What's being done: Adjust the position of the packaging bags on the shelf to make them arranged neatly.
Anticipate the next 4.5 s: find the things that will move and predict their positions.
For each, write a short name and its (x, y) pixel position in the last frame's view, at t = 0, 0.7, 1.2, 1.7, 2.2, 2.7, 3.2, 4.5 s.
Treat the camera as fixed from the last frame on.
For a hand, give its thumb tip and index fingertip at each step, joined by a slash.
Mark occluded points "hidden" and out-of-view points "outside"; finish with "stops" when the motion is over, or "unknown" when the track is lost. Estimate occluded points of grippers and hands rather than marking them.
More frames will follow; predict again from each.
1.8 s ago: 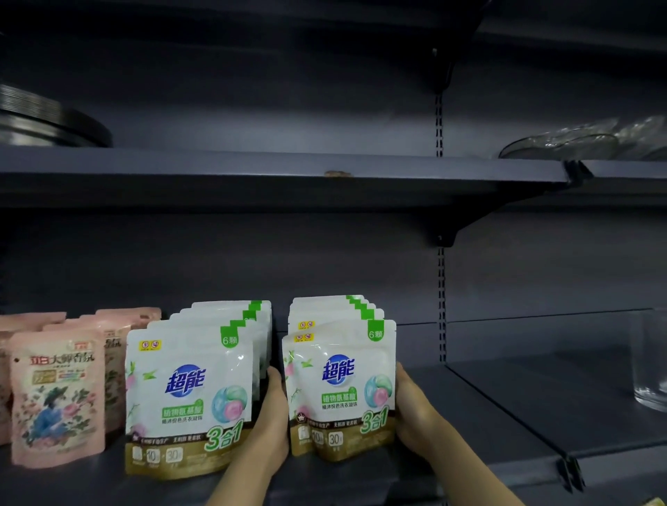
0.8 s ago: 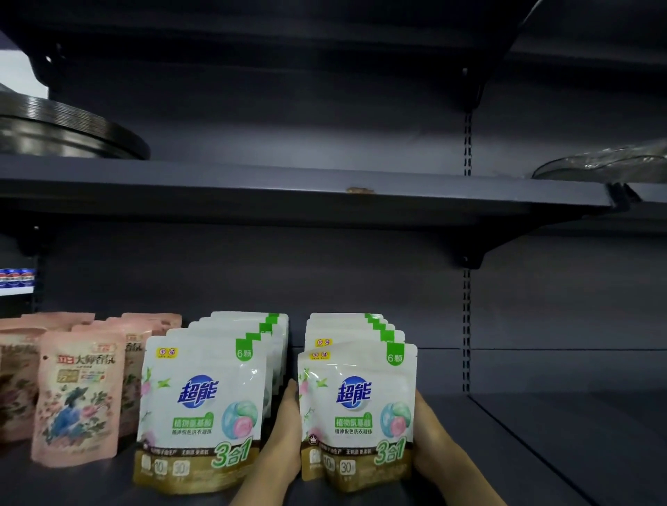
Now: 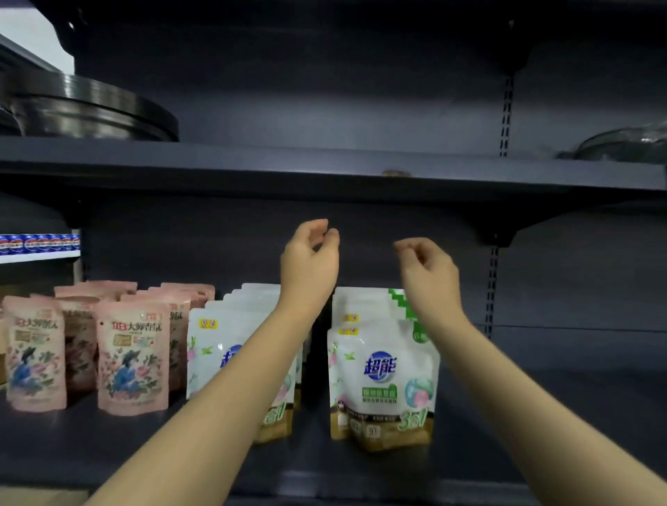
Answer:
row of white detergent pouches: (229, 349) (229, 349) (229, 349) (247, 370) (253, 369) (248, 370) (249, 364) (249, 364)
left hand: (332, 228)/(328, 218) (179, 259)/(192, 251) (180, 348)/(209, 357) (204, 352)/(233, 362) (208, 340)/(240, 354) (200, 357)/(234, 361) (189, 355)/(221, 349) (77, 354)/(103, 361)
right hand: (405, 246)/(392, 242) (307, 273)/(304, 275) (312, 340)/(284, 341) (304, 366)/(284, 375) (310, 354)/(295, 361) (307, 358)/(282, 359) (319, 360)/(301, 366) (173, 353)/(162, 365)

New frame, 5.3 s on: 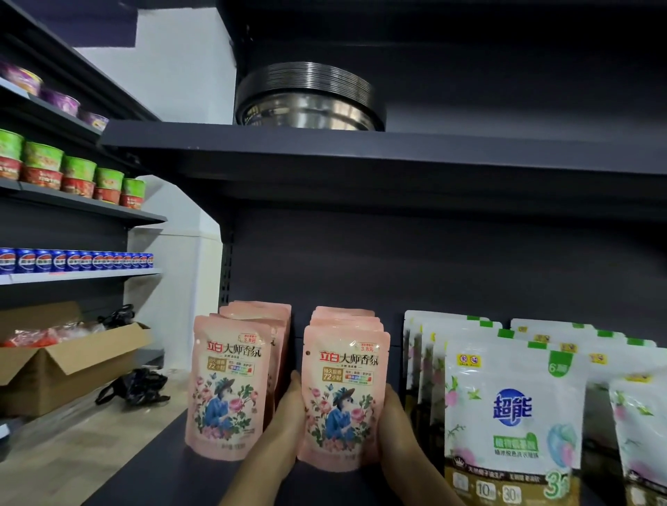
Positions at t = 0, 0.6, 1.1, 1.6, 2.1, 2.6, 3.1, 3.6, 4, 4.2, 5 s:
row of pink detergent pouches: (229, 384) (229, 384) (229, 384) (229, 384) (229, 384) (229, 384) (229, 384) (229, 384) (230, 385) (235, 386) (244, 380)
left hand: (302, 371)/(336, 388) (298, 364)/(337, 385) (302, 364)/(337, 383) (294, 367)/(335, 387) (292, 350)/(337, 379) (239, 229)/(253, 227) (139, 337)/(166, 344) (167, 359)/(224, 376) (178, 356)/(232, 372) (178, 361)/(230, 376) (195, 369)/(232, 380)
right hand: (378, 385)/(342, 394) (383, 371)/(344, 381) (379, 370)/(342, 382) (385, 377)/(347, 391) (400, 353)/(376, 364) (375, 269)/(369, 253) (262, 392)/(247, 389) (266, 386)/(256, 389) (266, 382)/(234, 383) (265, 385)/(239, 385) (275, 394)/(244, 400)

